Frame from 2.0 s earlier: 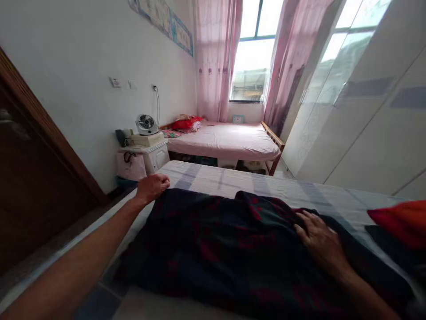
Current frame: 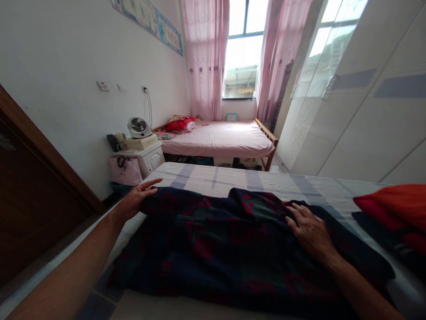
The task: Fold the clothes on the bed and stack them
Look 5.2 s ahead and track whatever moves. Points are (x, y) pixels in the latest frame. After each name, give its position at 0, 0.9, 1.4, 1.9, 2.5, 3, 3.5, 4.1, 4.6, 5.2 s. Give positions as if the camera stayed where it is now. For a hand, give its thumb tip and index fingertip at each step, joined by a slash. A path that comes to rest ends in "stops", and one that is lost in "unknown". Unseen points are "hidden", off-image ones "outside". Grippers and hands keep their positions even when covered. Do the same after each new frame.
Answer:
dark plaid buttoned shirt: (236, 244) (239, 244) (244, 242) (245, 240) (236, 247) (237, 247) (233, 248) stops
left hand: (161, 193)/(163, 184) (228, 195)/(231, 190) (238, 181)/(237, 182) unknown
right hand: (288, 216)/(286, 208) (305, 210)/(303, 202) (304, 210)/(301, 202) (303, 210)/(300, 203) (298, 212)/(294, 207) (297, 214)/(293, 208) (295, 215)/(291, 207) (284, 236)/(274, 235) (280, 214)/(275, 208) (283, 210)/(279, 210)

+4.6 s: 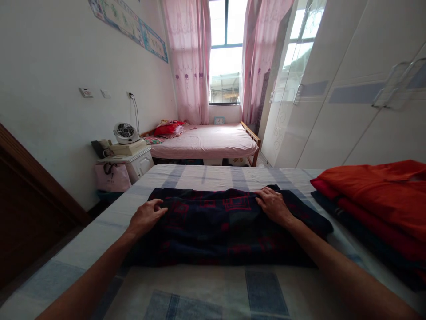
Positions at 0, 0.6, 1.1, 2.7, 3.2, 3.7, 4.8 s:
dark plaid buttoned shirt: (220, 228) (220, 226) (219, 227) (223, 227) (219, 224) (168, 229) (219, 259)
left hand: (167, 207)/(164, 203) (167, 201)/(170, 204) (160, 205)/(157, 195) (209, 226)/(209, 212) (230, 221)/(229, 210) (140, 282)/(141, 268) (181, 229)/(184, 223)
right hand: (258, 197)/(254, 194) (260, 194)/(257, 195) (256, 192)/(255, 194) (301, 216)/(306, 213) (274, 179)/(274, 178) (159, 179)/(163, 178) (262, 249)/(255, 243)

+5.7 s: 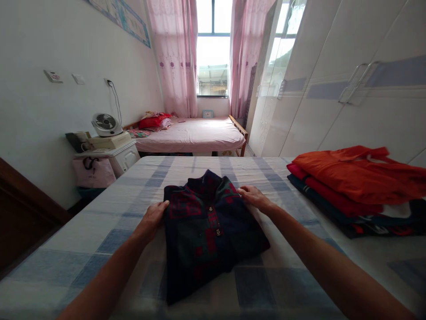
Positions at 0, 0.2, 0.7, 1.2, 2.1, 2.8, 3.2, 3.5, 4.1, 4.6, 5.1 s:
dark plaid buttoned shirt: (210, 229) (212, 230) (206, 226) (320, 131) (358, 167) (358, 167) (358, 167) (358, 167) (358, 167) (358, 165) (355, 170)
left hand: (174, 202)/(176, 205) (174, 213)/(176, 216) unknown
right hand: (235, 190)/(234, 194) (240, 195)/(237, 202) (245, 212)/(246, 212) (395, 123)/(396, 122) (255, 193)/(251, 186) (255, 195)/(250, 191) (255, 196)/(251, 191) (256, 196)/(251, 192) (256, 196)/(251, 192) (351, 156)/(359, 152) (348, 169)/(351, 170)

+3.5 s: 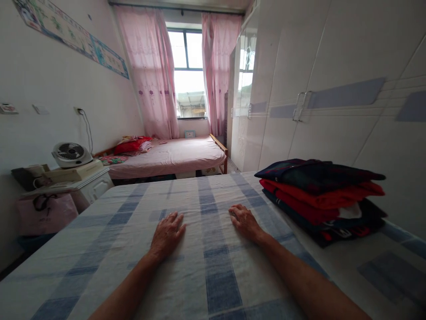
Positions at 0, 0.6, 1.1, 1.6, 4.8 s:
right hand: (233, 217)/(228, 212) (233, 217)/(228, 213) (303, 168)/(309, 163) (305, 178)/(309, 178) (254, 203)/(252, 204)

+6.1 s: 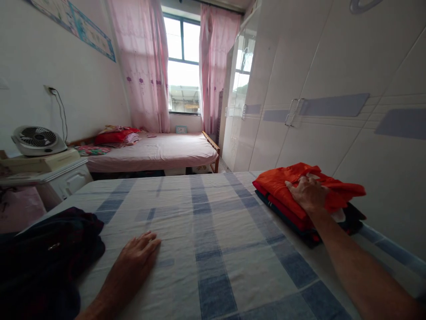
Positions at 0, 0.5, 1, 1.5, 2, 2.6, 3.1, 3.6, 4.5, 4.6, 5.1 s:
orange garment: (306, 187) (242, 196) (169, 233) (169, 244) (152, 164) (137, 257) (131, 230) (108, 237) (55, 252) stops
red, white and black jacket: (293, 216) (293, 216) (293, 216) (293, 216) (293, 216) (293, 216) (293, 216) (293, 216) (293, 216) (293, 216) (307, 200)
left hand: (154, 250)/(159, 242) (153, 249)/(159, 238) (134, 245)/(135, 224) (167, 241)/(167, 242) (100, 143)/(99, 138) (123, 181)/(120, 182) (103, 178)/(109, 168) unknown
right hand: (288, 181)/(301, 182) (216, 182)/(215, 186) (213, 201)/(209, 204) (227, 213)/(221, 210) (228, 212)/(222, 210) (228, 212)/(222, 210) (228, 212)/(222, 209) (228, 212)/(222, 210) (275, 184)/(273, 179) (289, 186)/(294, 183) (296, 189)/(297, 190)

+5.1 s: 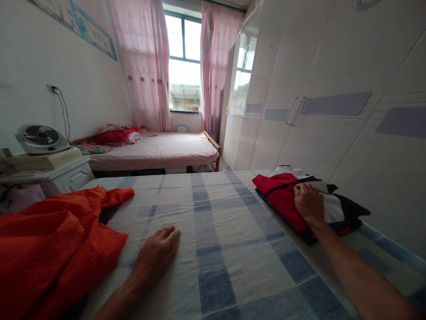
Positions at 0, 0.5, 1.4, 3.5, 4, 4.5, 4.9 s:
red, white and black jacket: (306, 198) (302, 200) (210, 226) hidden hidden (45, 245) (45, 245)
left hand: (174, 240)/(180, 232) (174, 240)/(181, 232) (176, 232)/(176, 213) unknown
right hand: (295, 187)/(296, 188) (273, 188)/(276, 192) (245, 193)/(242, 197) (248, 204)/(244, 206) (248, 204)/(244, 206) (249, 204)/(244, 206) (262, 190)/(257, 188)

